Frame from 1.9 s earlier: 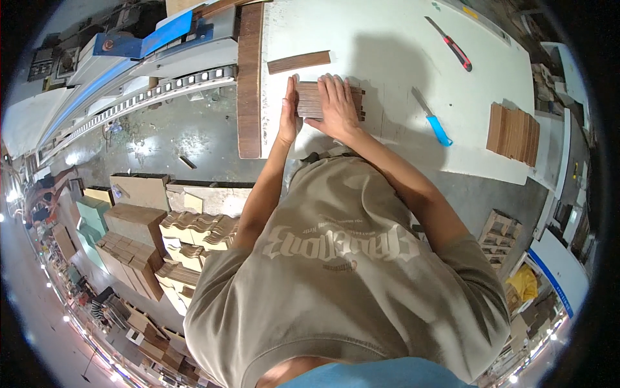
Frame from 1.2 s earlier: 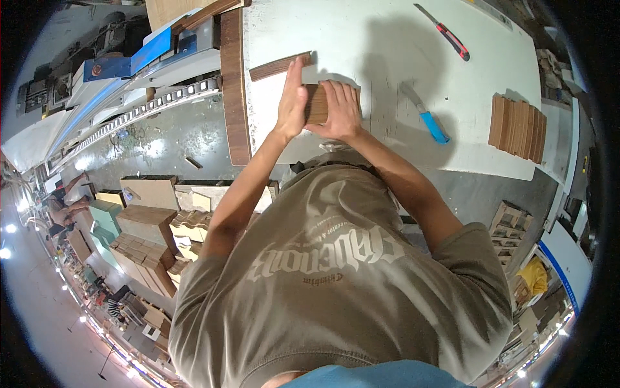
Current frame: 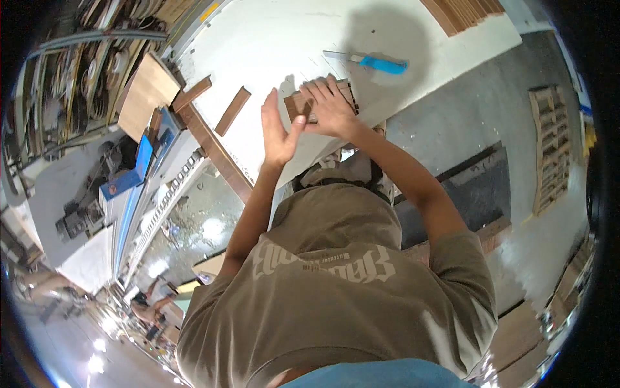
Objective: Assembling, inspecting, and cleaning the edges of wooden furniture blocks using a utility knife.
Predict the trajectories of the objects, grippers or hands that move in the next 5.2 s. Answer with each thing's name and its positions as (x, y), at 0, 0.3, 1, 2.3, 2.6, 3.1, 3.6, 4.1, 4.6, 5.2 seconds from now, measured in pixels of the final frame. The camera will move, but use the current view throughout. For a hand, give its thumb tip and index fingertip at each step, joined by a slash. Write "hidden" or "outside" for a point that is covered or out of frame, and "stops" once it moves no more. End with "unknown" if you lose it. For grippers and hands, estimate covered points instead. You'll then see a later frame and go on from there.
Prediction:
blue utility knife: (373, 62) (369, 60) (396, 143) (390, 156) (384, 147) (379, 148) (370, 146) (382, 126) (379, 108) (409, 150)
stack of brown wooden strips: (320, 102) (326, 101) (380, 100) (383, 101) (384, 103) (384, 103) (384, 102) (385, 106) (382, 102) (376, 99)
left hand: (303, 117)/(274, 91) (347, 123)/(326, 75) (379, 123)/(406, 91) (378, 123)/(408, 90) (379, 124)/(410, 92) (379, 125)/(410, 92) (380, 127)/(407, 88) (381, 130)/(410, 94) (373, 120)/(404, 87) (376, 125)/(401, 95)
right hand: (305, 123)/(308, 86) (360, 62)/(361, 42) (390, 148)/(382, 151) (385, 157)/(389, 156) (378, 153)/(381, 153) (374, 154)/(381, 150) (366, 155)/(379, 148) (380, 134)/(392, 128) (373, 122)/(390, 115) (402, 151)/(411, 154)

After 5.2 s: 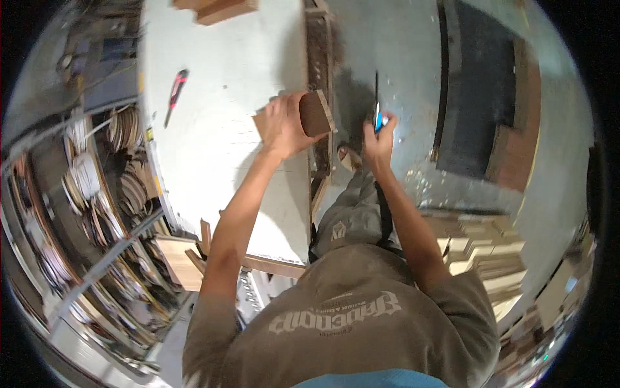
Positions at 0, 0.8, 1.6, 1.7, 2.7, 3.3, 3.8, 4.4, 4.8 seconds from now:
blue utility knife: (377, 112) (225, 149) (225, 149) (225, 149) (225, 149) (236, 144) (222, 180) (198, 379) (176, 372)
stack of brown wooden strips: (298, 116) (194, 290) (197, 197) (211, 142) outside hidden hidden hidden hidden
brown wooden strip: hidden (207, 273) (207, 273) (207, 273) (207, 273) (203, 257) (198, 284) (203, 358) (204, 354)
left hand: (320, 135)/(303, 91) (191, 322)/(155, 276) (164, 214)/(171, 191) (173, 155)/(188, 136) (205, 37)/(206, 40) (209, 244)/(198, 252) (190, 271)/(191, 267) (208, 345)/(189, 335) (212, 344)/(192, 327)
right hand: (369, 123)/(381, 114) (182, 244)/(172, 225) (215, 186)/(215, 170) (232, 132)/(233, 126) outside (266, 121)/(256, 103) (233, 134)/(235, 132) (218, 328)/(202, 334) (186, 332)/(174, 336)

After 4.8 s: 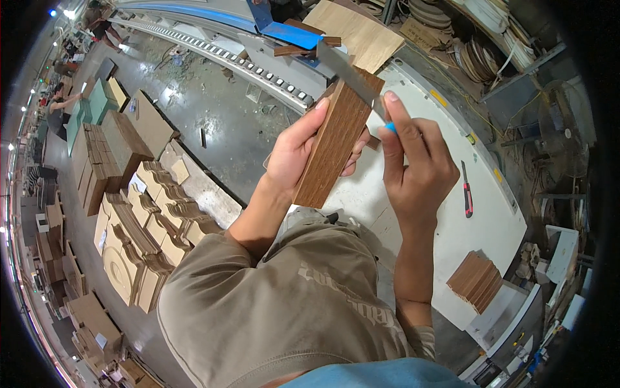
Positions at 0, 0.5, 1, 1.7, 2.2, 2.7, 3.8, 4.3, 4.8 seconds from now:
blue utility knife: (378, 107) (366, 159) (358, 169) (366, 154) (392, 127) (422, 157) (399, 236) stops
brown wooden strip: (336, 136) (330, 116) (339, 116) (338, 127) (350, 147) (339, 140) (353, 140) hidden hidden
brown wooden strip: (359, 135) (359, 135) (359, 135) (359, 135) (359, 135) (359, 135) (357, 150) (348, 149) (347, 155)
brown wooden strip: (371, 99) (371, 99) (371, 99) (371, 99) (371, 99) (371, 99) (366, 96) (362, 154) hidden
left hand: (312, 101)/(360, 109) (312, 89)/(334, 84) (307, 81)/(347, 79) (308, 92)/(348, 92) (323, 110)/(361, 116) (318, 105)/(353, 112) (354, 156)/(364, 142) (350, 155)/(358, 139) (352, 162)/(360, 149)
right hand: (376, 129)/(386, 99) (374, 176)/(382, 148) (360, 184)/(365, 156) (366, 168)/(374, 139) (386, 139)/(396, 115) (419, 167)/(427, 162) (368, 107)/(374, 97) (364, 147)/(357, 144) (314, 64)/(317, 42)

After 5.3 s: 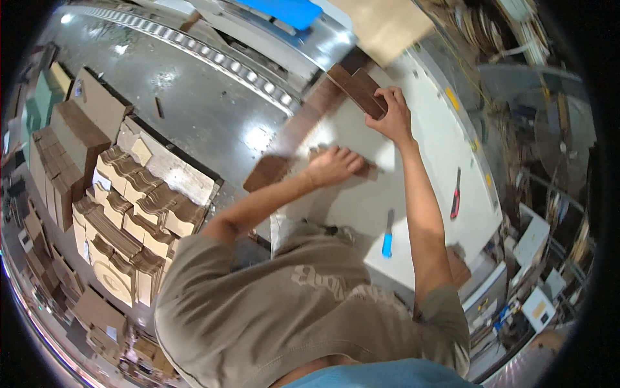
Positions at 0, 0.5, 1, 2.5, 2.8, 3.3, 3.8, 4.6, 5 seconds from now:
blue utility knife: (387, 238) (387, 238) (387, 238) (387, 238) (387, 238) (387, 238) (387, 238) (361, 264) (352, 277)
brown wooden strip: (346, 164) (344, 189) hidden hidden hidden hidden hidden hidden hidden
pair of brown wooden strips: (358, 91) (375, 158) (345, 172) hidden hidden hidden hidden hidden hidden
stack of brown wooden strips: hidden hidden (344, 176) (360, 188) (358, 189) (355, 190) (352, 192) (360, 211) (375, 244)
left hand: (348, 171)/(357, 157) (336, 203)/(351, 180) (324, 193)/(299, 151) (360, 194)/(369, 163) (406, 237)/(416, 193) (413, 238)/(423, 198) (348, 181)/(355, 158) (348, 223)/(376, 214) (357, 247)/(384, 248)
right hand: (367, 113)/(375, 93) (377, 155)/(387, 145) (351, 170)/(352, 156) (337, 196)/(358, 178) (354, 187)/(368, 176) (362, 182)/(374, 175) (334, 189)/(354, 186) (361, 257)/(365, 256) (348, 269)/(343, 264)

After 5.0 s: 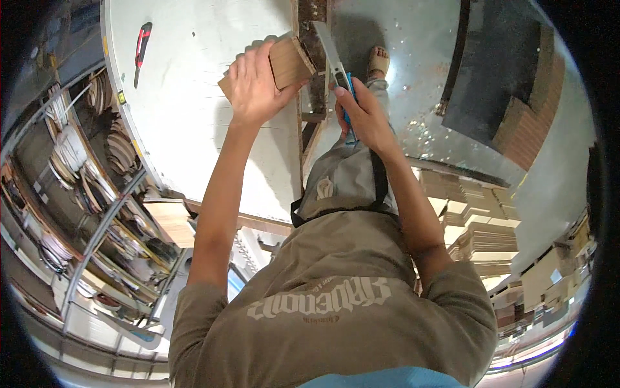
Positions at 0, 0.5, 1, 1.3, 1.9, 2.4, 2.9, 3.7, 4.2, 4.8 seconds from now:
blue utility knife: (341, 82) (323, 89) (323, 86) (345, 98) (333, 105) (326, 87) (360, 58) (210, 114) stops
stack of brown wooden strips: (273, 68) (269, 71) (268, 70) (280, 77) (281, 80) (283, 80) (282, 84) (178, 269) (189, 273) (186, 220)
left hand: (303, 83)/(268, 42) (304, 82)/(267, 42) (302, 79)/(266, 41) (308, 90)/(277, 49) (315, 93)/(281, 53) (315, 98)/(280, 55) (316, 107)/(287, 58) (201, 310)/(161, 265) (198, 260)/(175, 263) (178, 254)/(173, 211)
right hand: (338, 87)/(337, 97) (320, 99)/(325, 105) (318, 100)/(326, 103) (338, 107)/(345, 97) (332, 119)/(338, 102) (326, 101)/(330, 85) (344, 66)/(358, 55) (213, 255)/(161, 239) (210, 294)/(175, 281) (204, 222)/(192, 183)

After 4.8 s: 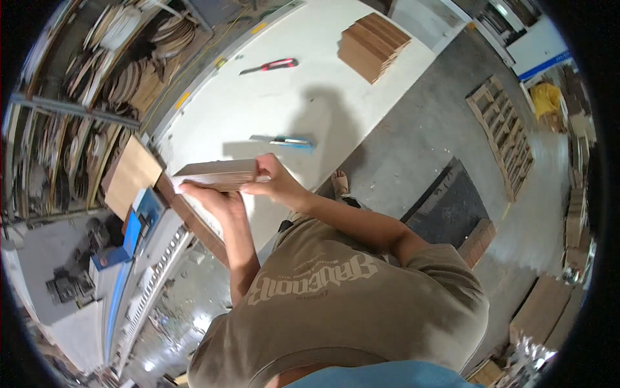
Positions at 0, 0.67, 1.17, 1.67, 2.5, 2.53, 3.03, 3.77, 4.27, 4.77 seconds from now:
stack of brown wooden strips: (218, 175) (350, 67) (349, 75) hidden hidden hidden hidden hidden hidden hidden
brown wooden strip: hidden hidden hidden hidden hidden hidden hidden (133, 206) (131, 192) hidden
left hand: (177, 188)/(196, 161) (342, 68)/(347, 71) (333, 77)/(328, 80) (333, 128)/(340, 127) (260, 282)/(264, 269) (258, 287)/(262, 274) (352, 287)/(357, 286) (336, 287)/(341, 285) (345, 269)/(350, 268) (321, 257)/(323, 258)
right hand: (245, 187)/(251, 161) (362, 81)/(361, 84) (364, 92)/(361, 92) (263, 104)/(249, 113) (250, 363)/(254, 358) (251, 355)/(255, 349) (141, 238)/(139, 236) (135, 201)/(135, 194) (135, 186)/(133, 179) unknown

